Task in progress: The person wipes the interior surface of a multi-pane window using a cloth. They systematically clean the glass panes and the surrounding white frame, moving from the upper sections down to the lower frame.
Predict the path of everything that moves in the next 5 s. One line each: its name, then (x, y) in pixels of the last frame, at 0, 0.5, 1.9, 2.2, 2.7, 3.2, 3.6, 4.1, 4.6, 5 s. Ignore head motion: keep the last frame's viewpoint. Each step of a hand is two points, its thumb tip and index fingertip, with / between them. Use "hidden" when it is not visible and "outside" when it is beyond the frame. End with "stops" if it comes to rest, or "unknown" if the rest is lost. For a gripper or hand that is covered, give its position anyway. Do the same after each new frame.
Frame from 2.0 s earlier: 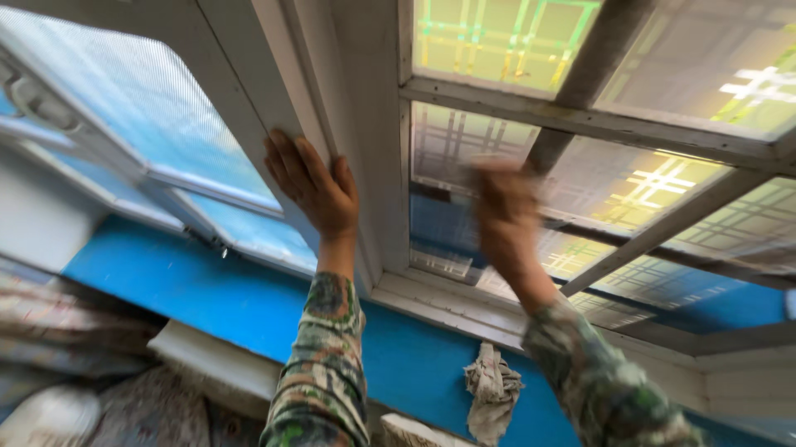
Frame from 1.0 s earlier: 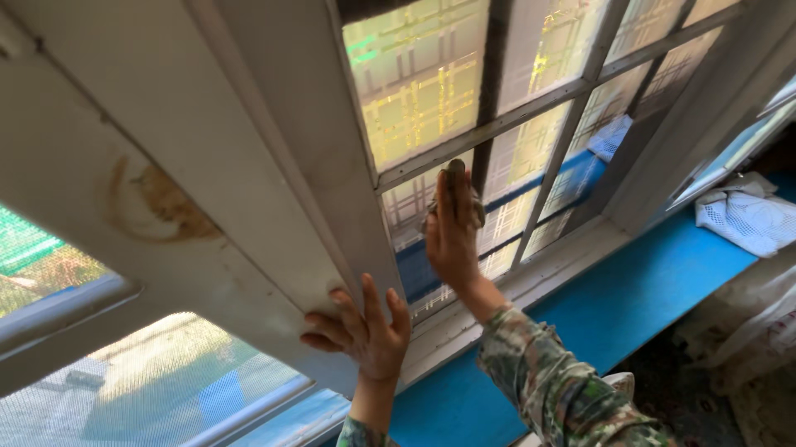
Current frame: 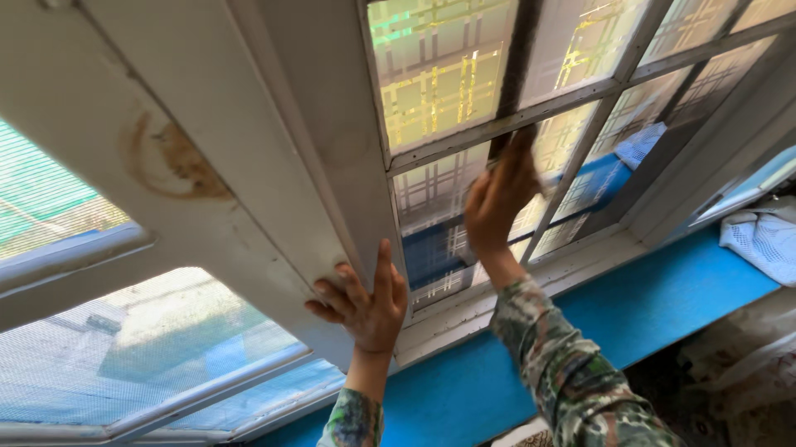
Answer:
crumpled grey-brown cloth: (517, 168) (522, 168) (495, 187) (568, 160) (552, 154) (582, 151) (513, 212) (509, 278) (625, 136) (486, 170)
left hand: (391, 268)/(384, 244) (389, 269)/(385, 244) (374, 270)/(370, 249) (377, 268)/(369, 251) (378, 270)/(367, 253) (376, 268)/(369, 249) (507, 278)/(463, 242) (479, 256)/(495, 247) (509, 246)/(516, 231) (394, 271)/(394, 250)
right hand: (485, 172)/(518, 136) (495, 172)/(520, 137) (470, 200)/(490, 165) (545, 158)/(576, 124) (530, 161)/(565, 130) (544, 159)/(577, 117) (531, 209)/(525, 172) (536, 297)/(548, 250) (612, 131)/(649, 116) (474, 165)/(492, 158)

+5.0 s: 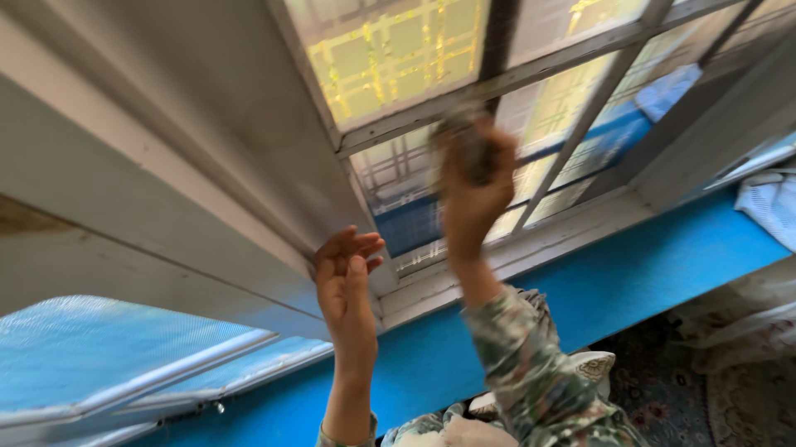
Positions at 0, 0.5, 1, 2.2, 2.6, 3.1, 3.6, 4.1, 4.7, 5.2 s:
crumpled grey-brown cloth: (463, 145) (373, 236) (593, 133) (436, 277) (433, 249) (374, 223) (587, 98) (355, 196) (357, 174) (591, 102)
left hand: (354, 260)/(357, 235) (351, 286)/(332, 248) (425, 276)/(425, 244) (399, 304)/(399, 288) (389, 294)/(393, 275) (363, 292)/(373, 273) (355, 293)/(370, 277) (341, 295)/(353, 279) (349, 293)/(361, 279) (378, 283)/(390, 269)
right hand: (449, 140)/(472, 131) (364, 239)/(368, 224) (584, 133)/(614, 119) (440, 273)/(448, 262) (425, 241)/(431, 234) (362, 214)/(364, 205) (610, 67)/(625, 65) (347, 188)/(358, 176) (341, 188)/(342, 175) (576, 89)/(593, 89)

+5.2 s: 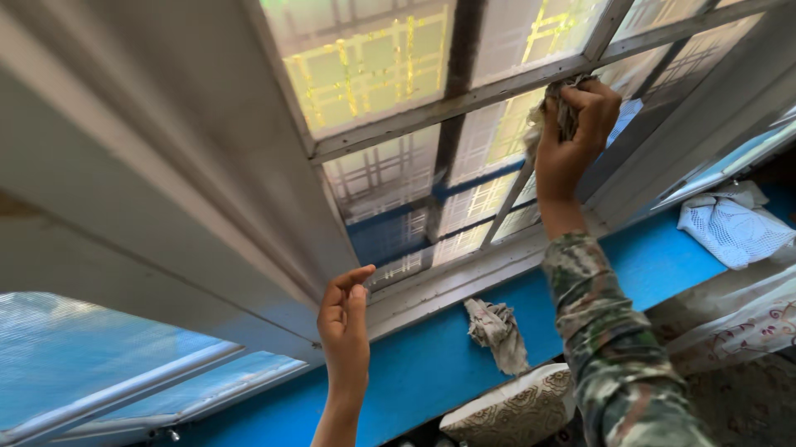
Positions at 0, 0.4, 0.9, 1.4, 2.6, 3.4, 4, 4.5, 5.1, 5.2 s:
crumpled grey-brown cloth: (560, 112) (528, 178) (481, 212) (418, 238) (353, 186) (346, 196) (448, 244) (465, 211) (378, 247) (411, 241)
left hand: (357, 287)/(370, 273) (367, 296)/(379, 282) (353, 299)/(365, 285) (342, 302)/(355, 289) (317, 314)/(330, 302) (327, 305)/(341, 294) (342, 307)/(356, 298) (352, 297)/(365, 289) (346, 305)/(361, 301) (344, 309)/(358, 304)
right hand: (546, 99)/(561, 99) (513, 164)/(522, 164) (480, 195)/(483, 192) (409, 238)/(409, 230) (346, 167)/(357, 163) (366, 178)/(367, 170) (458, 240)/(479, 241) (452, 215)/(481, 207) (376, 265)/(403, 244) (403, 249)/(428, 237)

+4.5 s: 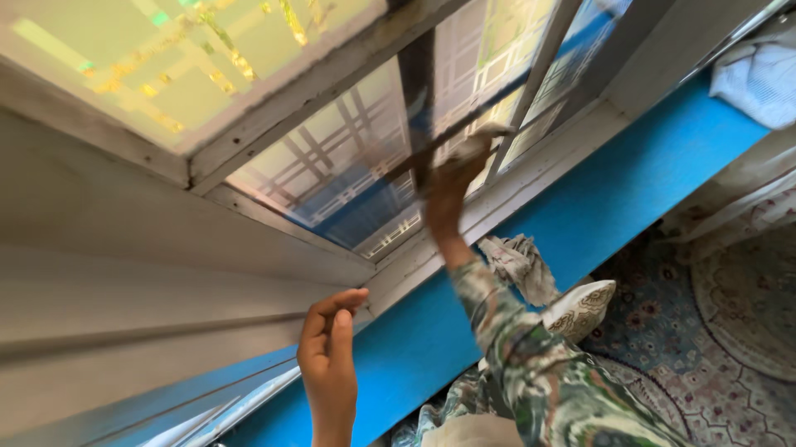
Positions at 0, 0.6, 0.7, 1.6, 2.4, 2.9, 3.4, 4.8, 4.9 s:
crumpled grey-brown cloth: (463, 156) (366, 228) (405, 206) (446, 64) (503, 138) (520, 65) (464, 193) (355, 190) (390, 141)
left hand: (343, 313)/(357, 297) (339, 322)/(357, 311) (337, 329)/(354, 316) (321, 342)/(343, 324) (361, 303)/(375, 290) (357, 293)/(373, 283) (351, 307)/(364, 298) (246, 311)/(141, 324) (253, 295)/(144, 310)
right hand: (447, 165)/(482, 146) (368, 250)/(395, 216) (396, 219)/(424, 196) (391, 104)/(463, 60) (486, 146)/(525, 113) (492, 74)/(531, 37) (458, 193)/(478, 186) (364, 201)/(370, 151) (377, 148)/(398, 98)

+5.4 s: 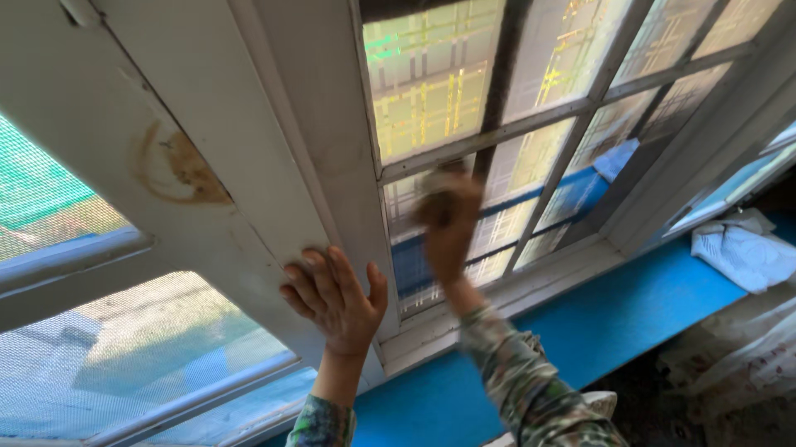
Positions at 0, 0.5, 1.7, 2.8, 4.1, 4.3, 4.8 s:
crumpled grey-brown cloth: (440, 195) (526, 154) (577, 136) (514, 205) (400, 233) (483, 219) (494, 228)
left hand: (371, 265)/(331, 251) (375, 267)/(338, 246) (377, 268)/(365, 242) (370, 272)/(368, 247) stops
right hand: (444, 192)/(440, 178) (529, 156)/(529, 139) (576, 135)/(584, 130) (521, 197)/(523, 187) (409, 237)/(408, 232) (480, 207)/(486, 202) (499, 213)/(504, 209)

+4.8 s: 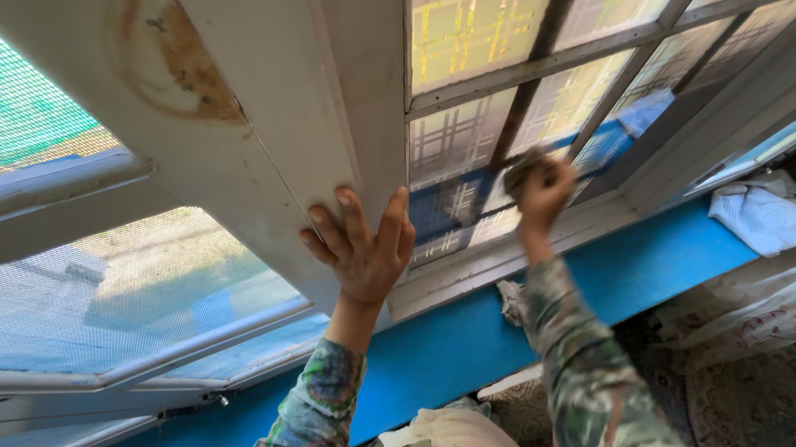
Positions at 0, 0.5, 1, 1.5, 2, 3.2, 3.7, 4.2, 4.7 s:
crumpled grey-brown cloth: (529, 173) (491, 198) (503, 197) (628, 103) (635, 83) (541, 146) (418, 270) (463, 183) (442, 207)
left hand: (399, 211)/(399, 189) (402, 207)/(398, 186) (400, 205)/(390, 188) (391, 206)/(378, 188) (388, 208)/(374, 191) (379, 207)/(367, 197) (390, 205)/(376, 194) (392, 200)/(381, 185) (389, 200)/(386, 186)
right hand: (536, 157)/(543, 152) (498, 185)/(502, 176) (507, 181)/(509, 175) (626, 82)/(641, 81) (624, 81)/(642, 75) (517, 171)/(525, 154) (421, 262)/(424, 257) (494, 174)/(481, 166) (444, 216)/(437, 197)

